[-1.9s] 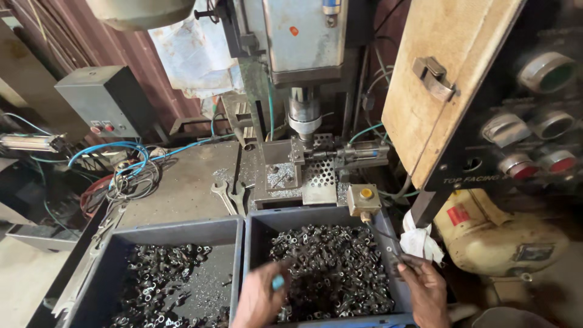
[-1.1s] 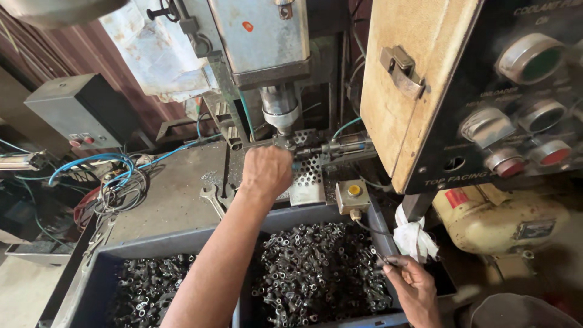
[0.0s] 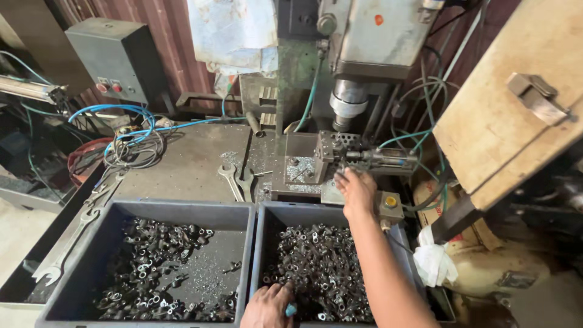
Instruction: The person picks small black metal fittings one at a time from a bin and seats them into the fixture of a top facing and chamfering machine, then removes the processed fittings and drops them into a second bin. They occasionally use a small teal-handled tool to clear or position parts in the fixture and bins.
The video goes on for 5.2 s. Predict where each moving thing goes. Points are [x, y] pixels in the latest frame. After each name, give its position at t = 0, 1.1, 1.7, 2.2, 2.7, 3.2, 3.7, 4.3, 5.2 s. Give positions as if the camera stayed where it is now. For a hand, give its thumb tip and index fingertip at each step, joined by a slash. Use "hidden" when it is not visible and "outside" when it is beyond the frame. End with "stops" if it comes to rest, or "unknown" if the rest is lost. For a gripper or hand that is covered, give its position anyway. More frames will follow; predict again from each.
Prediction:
teal-handled screwdriver: [291, 301] [282, 295] [232, 234] [230, 244] [221, 236] [310, 309] [296, 274] [289, 269] [309, 223]
small black metal fitting: [343, 169] [344, 158] stops
small black metal fitting: hidden hidden hidden hidden hidden hidden [386, 281] [414, 267] [405, 282]
left hand: [286, 316]/[289, 285] [278, 310]/[286, 278] [237, 255]/[241, 246] [231, 264]/[230, 270] [231, 259]/[229, 261] [324, 322]/[328, 311] [287, 323]/[292, 273] [287, 313]/[281, 266] [303, 233]/[310, 214]
right hand: [347, 170]/[349, 169] [377, 213]/[388, 197] [391, 291]/[403, 274] [394, 292]/[401, 277] [393, 296]/[400, 282] [331, 292]/[317, 292] [390, 290]/[386, 279] [414, 278]/[417, 268] [408, 293]/[409, 284]

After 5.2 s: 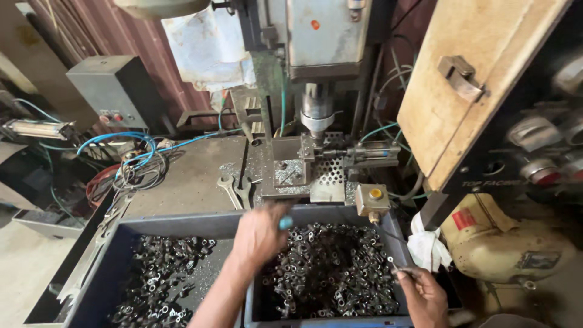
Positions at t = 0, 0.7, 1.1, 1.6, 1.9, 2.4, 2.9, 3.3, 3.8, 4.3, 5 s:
teal-handled screwdriver: [286, 217] [322, 159] [279, 272] [287, 300] [288, 300] [286, 298] [283, 298] [214, 270] [207, 245] [235, 272] [191, 273]
small black metal fitting: [395, 266] [391, 268] [392, 263] [324, 174] [324, 157] [322, 153] stops
left hand: [281, 227]/[287, 208] [315, 165]/[310, 167] [278, 279]/[281, 267] [283, 315]/[284, 283] [285, 314]/[284, 280] [283, 312]/[282, 279] [281, 313]/[280, 278] [226, 278]/[223, 268] [209, 258]/[211, 247] [235, 287]/[233, 288] [199, 285]/[198, 288]
right hand: [401, 276]/[402, 268] [398, 279]/[398, 271] [401, 272]/[399, 266] [331, 174]/[334, 171] [330, 155]/[333, 155] [344, 197]/[350, 181] [346, 218]/[356, 189] [316, 301]/[315, 274] [329, 289]/[332, 271] [314, 300]/[314, 281] [311, 307]/[311, 286]

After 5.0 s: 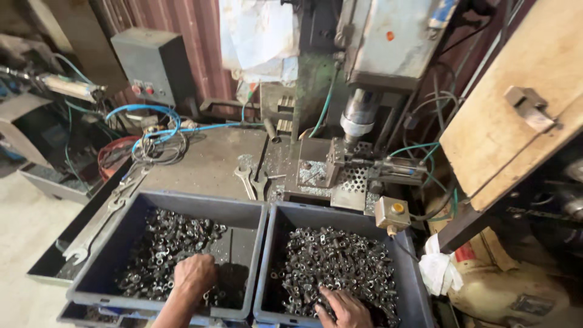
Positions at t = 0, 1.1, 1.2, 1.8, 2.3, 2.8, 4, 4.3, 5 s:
teal-handled screwdriver: [204, 253] [312, 282] [314, 281] [346, 172] [361, 163] [325, 176] [291, 296] [292, 294] [237, 242]
small black metal fitting: hidden [339, 295] [360, 290] [398, 287] [395, 288] [392, 287] [353, 162] stops
left hand: [210, 267]/[207, 270] [326, 305]/[326, 292] [322, 311]/[319, 278] [338, 176]/[341, 172] [349, 164]/[345, 171] [329, 184]/[324, 181] [289, 305]/[290, 278] [288, 295]/[293, 274] [237, 255]/[240, 240]
right hand: [318, 308]/[322, 287] [351, 297]/[345, 285] [370, 294]/[364, 282] [400, 299]/[402, 290] [398, 298]/[401, 290] [396, 296]/[397, 288] [356, 160]/[357, 162] [365, 188]/[370, 182] [381, 288]/[396, 265]

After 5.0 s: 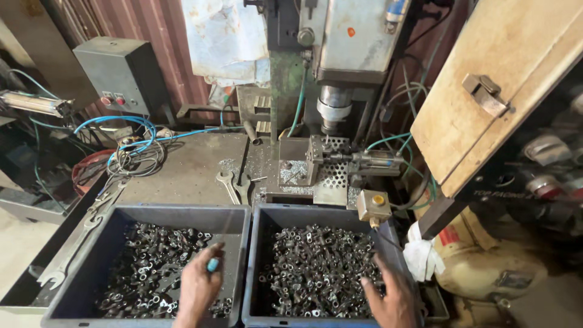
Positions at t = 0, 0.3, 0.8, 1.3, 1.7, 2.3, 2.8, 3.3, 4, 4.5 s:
teal-handled screwdriver: [219, 249] [198, 266] [201, 269] [195, 261] [274, 276] [281, 277] [285, 275] [279, 275] [339, 290] [319, 190]
small black metal fitting: hidden hidden hidden hidden outside hidden hidden hidden [344, 298] [374, 274]
left hand: [220, 261]/[223, 246] [193, 279]/[196, 279] [203, 276]/[201, 278] [212, 287]/[205, 279] [293, 308]/[286, 291] [299, 307]/[289, 296] [307, 298]/[300, 285] [300, 299]/[292, 289] [329, 324]/[341, 305] [311, 197]/[314, 188]
right hand: [365, 279]/[378, 255] [358, 295]/[363, 274] [356, 284]/[361, 272] [366, 295]/[374, 279] outside outside outside outside [351, 292]/[344, 288] [364, 276]/[365, 271]

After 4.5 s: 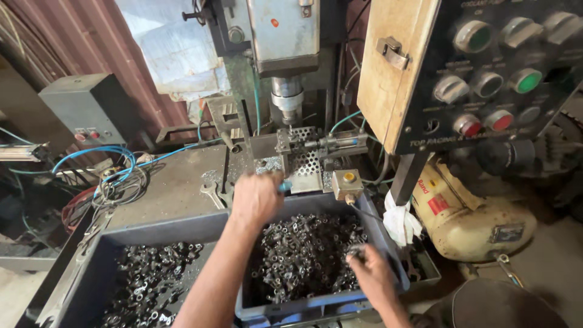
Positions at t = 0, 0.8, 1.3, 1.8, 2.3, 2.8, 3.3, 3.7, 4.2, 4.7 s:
teal-handled screwdriver: [284, 181] [280, 182] [267, 237] [264, 234] [259, 230] [257, 226] [259, 226] [259, 230] [171, 238] [136, 266]
small black metal fitting: [354, 252] [352, 258] [344, 244] [307, 167] [306, 150] [306, 145] [300, 145] stops
left hand: [277, 189]/[279, 181] [277, 192]/[273, 185] [259, 245]/[260, 232] [256, 243]/[259, 231] [254, 236]/[256, 225] [254, 233]/[255, 223] [254, 236]/[256, 224] [253, 239]/[254, 227] [160, 256]/[166, 237] [144, 282]/[147, 286]
right hand: [348, 257]/[349, 253] [343, 263]/[348, 251] [355, 253]/[352, 243] [314, 162]/[316, 160] [314, 148]/[316, 149] [309, 142]/[311, 144] [341, 180]/[347, 172] [340, 214]/[352, 194] [331, 258]/[337, 241] [333, 259]/[337, 245]

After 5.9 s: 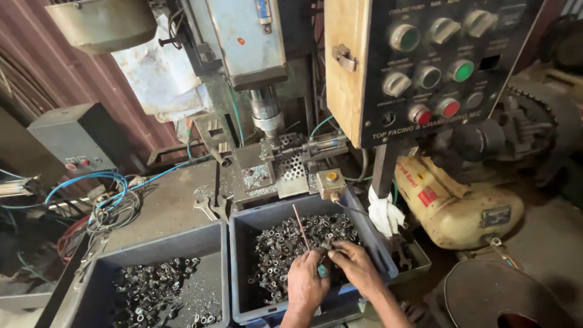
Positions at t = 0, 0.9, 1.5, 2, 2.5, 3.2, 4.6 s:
teal-handled screwdriver: [309, 246] [285, 229] [279, 160] [280, 157] [270, 157] [258, 240] [259, 237]
small black metal fitting: [329, 250] [336, 251] [331, 250] [330, 252] [326, 250] [289, 171] [284, 153]
left hand: [325, 266]/[322, 251] [287, 240]/[284, 226] [271, 164]/[269, 164] [273, 165]/[269, 163] [270, 168]/[269, 161] [255, 245]/[255, 236] [256, 245]/[257, 235]
right hand: [331, 255]/[327, 250] [334, 260]/[332, 251] [335, 259]/[330, 248] [331, 264]/[329, 253] [336, 253]/[332, 251] [297, 171]/[298, 169] [324, 186]/[334, 175]

